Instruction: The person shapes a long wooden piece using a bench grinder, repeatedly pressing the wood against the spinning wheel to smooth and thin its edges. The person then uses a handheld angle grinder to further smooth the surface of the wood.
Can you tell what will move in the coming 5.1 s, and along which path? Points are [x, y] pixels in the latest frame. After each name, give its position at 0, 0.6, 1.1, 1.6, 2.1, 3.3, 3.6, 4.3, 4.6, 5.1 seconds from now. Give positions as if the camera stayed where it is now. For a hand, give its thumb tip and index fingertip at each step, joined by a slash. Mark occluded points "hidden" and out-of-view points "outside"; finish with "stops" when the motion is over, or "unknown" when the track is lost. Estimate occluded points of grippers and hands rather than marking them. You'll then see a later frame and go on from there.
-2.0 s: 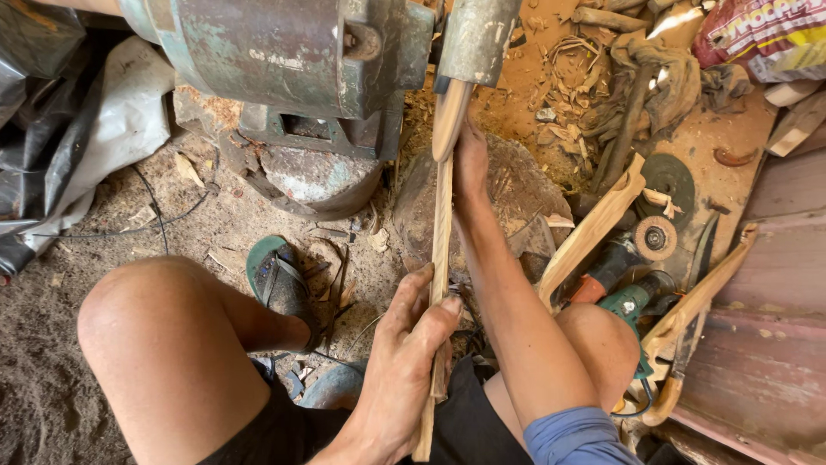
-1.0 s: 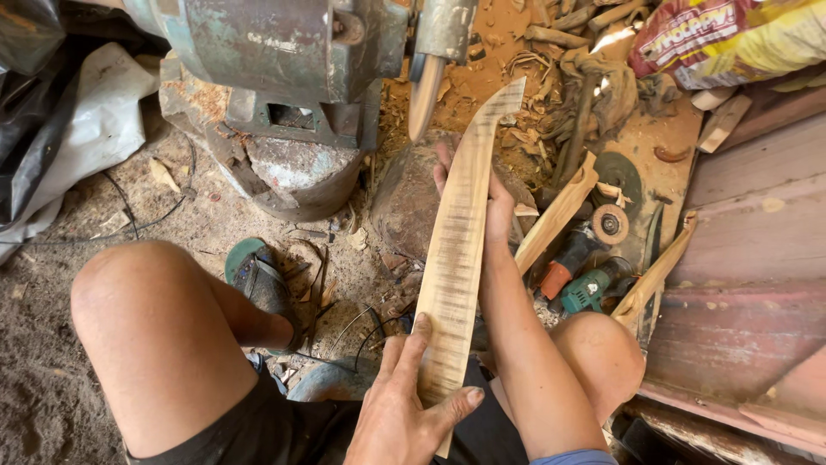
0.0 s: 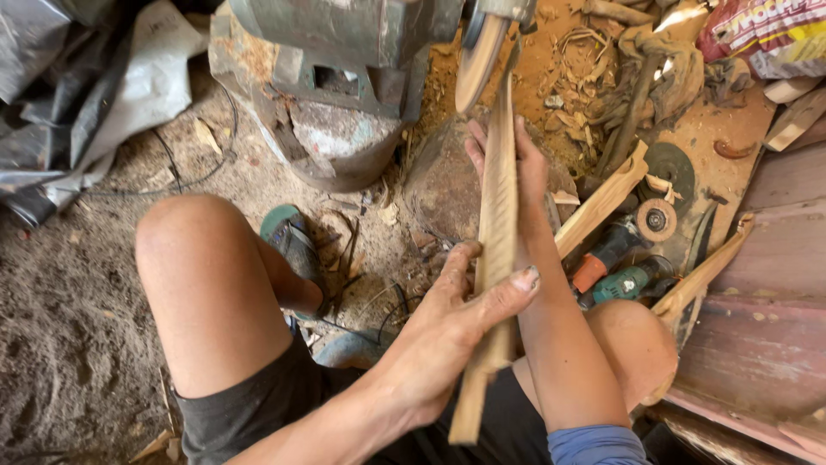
long knife-shaped wooden piece: [498, 226] [454, 194] [449, 221] [446, 245] [510, 236] [450, 200] [454, 197] [451, 195] [449, 202] [509, 200]
left hand: [528, 277]/[473, 246] [471, 245]/[447, 205] [463, 291]/[450, 247] [458, 338]/[429, 288] [518, 284]/[501, 259] [472, 251]/[447, 214] [484, 243]/[451, 209] [480, 230]/[448, 199] [475, 248]/[444, 217] [474, 306]/[476, 256]
right hand: [526, 123]/[501, 116] [481, 100]/[476, 84] [475, 129]/[464, 122] [473, 155]/[460, 139] [522, 146]/[499, 132] [472, 102]/[458, 89] [470, 104]/[460, 87] [471, 92]/[461, 79] [468, 103]/[458, 89] [563, 138]/[549, 103]

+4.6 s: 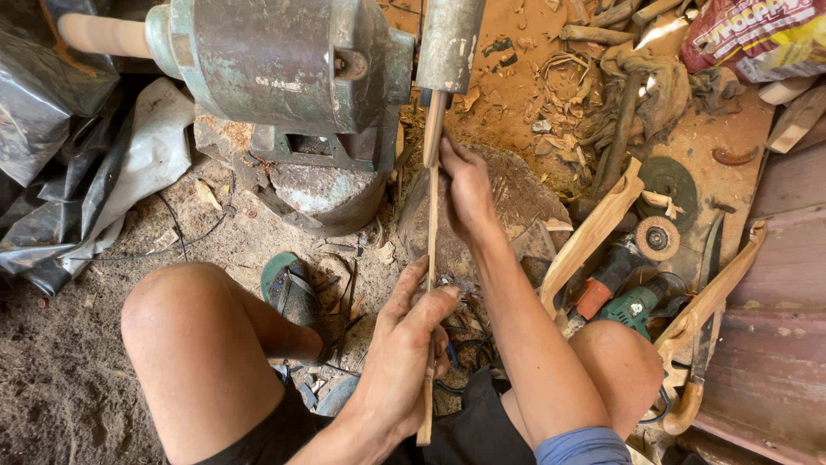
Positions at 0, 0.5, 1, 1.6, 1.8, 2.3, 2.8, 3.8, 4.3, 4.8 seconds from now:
long knife-shaped wooden piece: [431, 248] [487, 243] [497, 244] [539, 264] [547, 272] [534, 269] [442, 241] [538, 224] [568, 224] [547, 222]
left hand: [449, 301]/[424, 265] [459, 355]/[457, 303] [464, 360]/[450, 303] [523, 333]/[519, 293] [537, 341]/[532, 293] [522, 329]/[517, 286] [457, 295]/[446, 268] [465, 284]/[480, 267] [466, 330]/[480, 310] [483, 322]/[494, 301]
right hand: [443, 148]/[435, 134] [535, 176]/[520, 142] [552, 183]/[539, 146] [550, 178]/[523, 167] [557, 185]/[529, 166] [540, 179]/[511, 165] [453, 163]/[443, 144] [588, 180]/[590, 169] [573, 235]/[585, 205] [566, 208]/[558, 183]

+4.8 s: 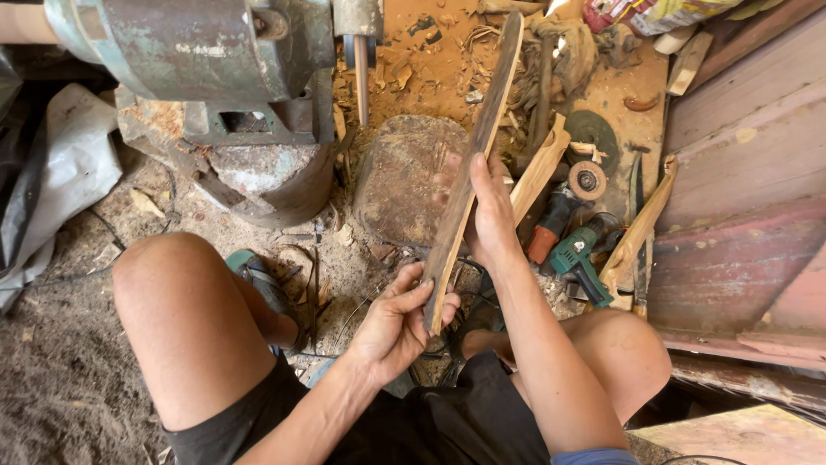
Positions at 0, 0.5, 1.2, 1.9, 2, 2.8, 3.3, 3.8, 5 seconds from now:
long knife-shaped wooden piece: [470, 174] [506, 141] [427, 194] [383, 165] [378, 158] [376, 200] [380, 249] [380, 289] [382, 177]
left hand: [427, 277]/[436, 259] [392, 275]/[386, 227] [452, 261]/[415, 215] [397, 204]/[362, 182] [395, 189]/[361, 168] [394, 222]/[363, 203] [400, 288]/[372, 257] [399, 340]/[396, 317] [396, 192]/[363, 176]
right hand: [482, 156]/[476, 140] [481, 200]/[476, 127] [470, 146]/[464, 124] [390, 89]/[371, 83] [385, 87]/[368, 83] [379, 126]/[373, 107] [382, 174]/[372, 160] [379, 217]/[372, 197] [385, 94]/[368, 89]

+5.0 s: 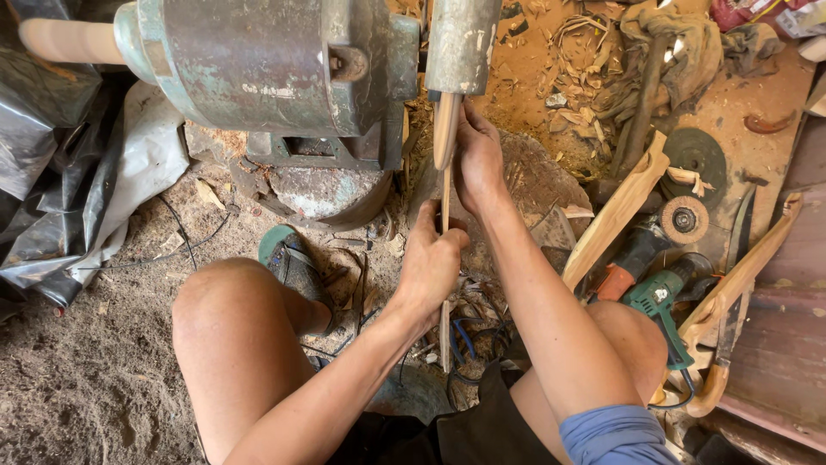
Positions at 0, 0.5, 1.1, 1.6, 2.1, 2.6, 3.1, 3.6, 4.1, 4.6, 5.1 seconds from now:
long knife-shaped wooden piece: [445, 207] [445, 203] [492, 206] [472, 151] [450, 193] [458, 195] [455, 194] [452, 193] [441, 183] [515, 128] [452, 197]
left hand: [461, 236]/[425, 203] [465, 231]/[427, 197] [470, 324]/[446, 282] [453, 266]/[459, 252] [436, 228]/[440, 216] [413, 185]/[437, 186] [394, 176]/[430, 178] [416, 191]/[445, 194] [431, 266]/[436, 260] [464, 295]/[468, 277] [439, 223]/[444, 217]
right hand: [460, 108]/[440, 99] [462, 117]/[443, 114] [548, 144]/[496, 119] [501, 92]/[471, 90] [474, 65]/[454, 67] [483, 44]/[462, 45] [481, 42]/[461, 48] [467, 41]/[447, 53] [453, 104]/[450, 86] [563, 95]/[516, 76] [481, 65]/[458, 65]

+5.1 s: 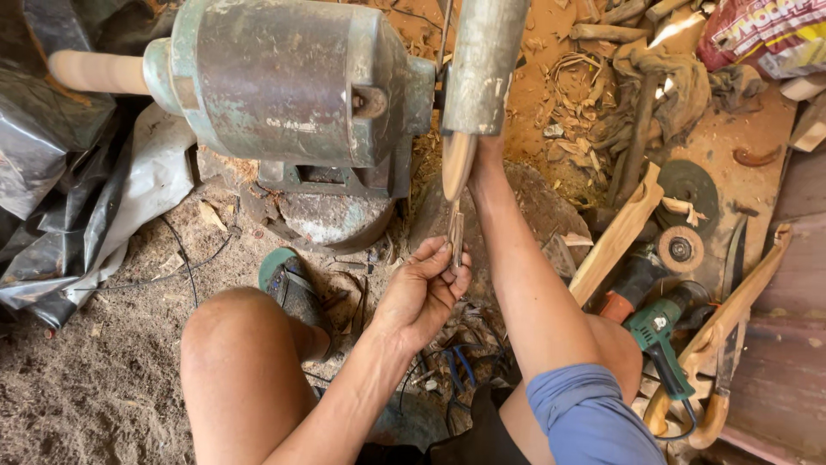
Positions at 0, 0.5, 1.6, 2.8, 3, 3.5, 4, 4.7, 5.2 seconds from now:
long knife-shaped wooden piece: [456, 220] [459, 216] [451, 215] [489, 206] [483, 185] [452, 206] [443, 216] [447, 268] [442, 316]
left hand: [444, 246]/[449, 240] [425, 203]/[446, 203] [445, 246]/[451, 244] [463, 362]/[449, 338] [482, 310]/[446, 283] [478, 239]/[466, 232] [469, 275]/[459, 270] [474, 363]/[466, 347] [466, 421]/[458, 395]
right hand: [484, 95]/[461, 93] [485, 75]/[462, 77] [458, 120]/[447, 127] [533, 157]/[491, 141] [524, 141]/[486, 125] [462, 95]/[449, 103] [455, 125]/[439, 142] [459, 181]/[451, 162] [453, 227]/[442, 202]

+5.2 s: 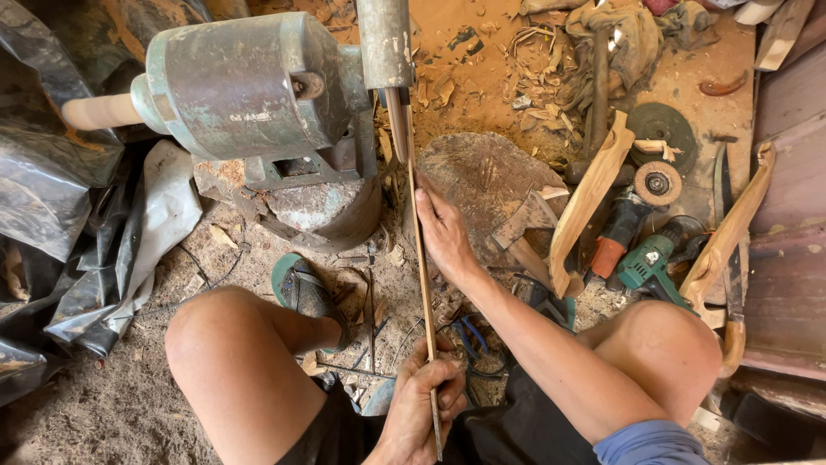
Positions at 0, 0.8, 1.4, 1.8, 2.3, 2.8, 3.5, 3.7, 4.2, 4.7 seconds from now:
long knife-shaped wooden piece: [423, 278] [445, 276] [520, 222] [544, 242] [494, 171] [469, 114] [489, 255] [458, 250] [427, 248] [427, 242]
left hand: [454, 365]/[447, 346] [458, 400]/[429, 368] [418, 336]/[391, 297] [520, 305]/[543, 289] [478, 267]/[487, 236] [460, 226]/[461, 218] [469, 291]/[468, 231] [472, 281]/[442, 225] [434, 274]/[407, 225] [434, 261]/[409, 216]
right hand: [423, 197]/[414, 180] [469, 226]/[446, 217] [494, 257]/[472, 212] [494, 194]/[520, 160] [529, 136]/[488, 143] [481, 99]/[468, 98] [469, 238]/[462, 237] [503, 194]/[486, 186] [429, 186]/[428, 169] [428, 170]/[427, 153]

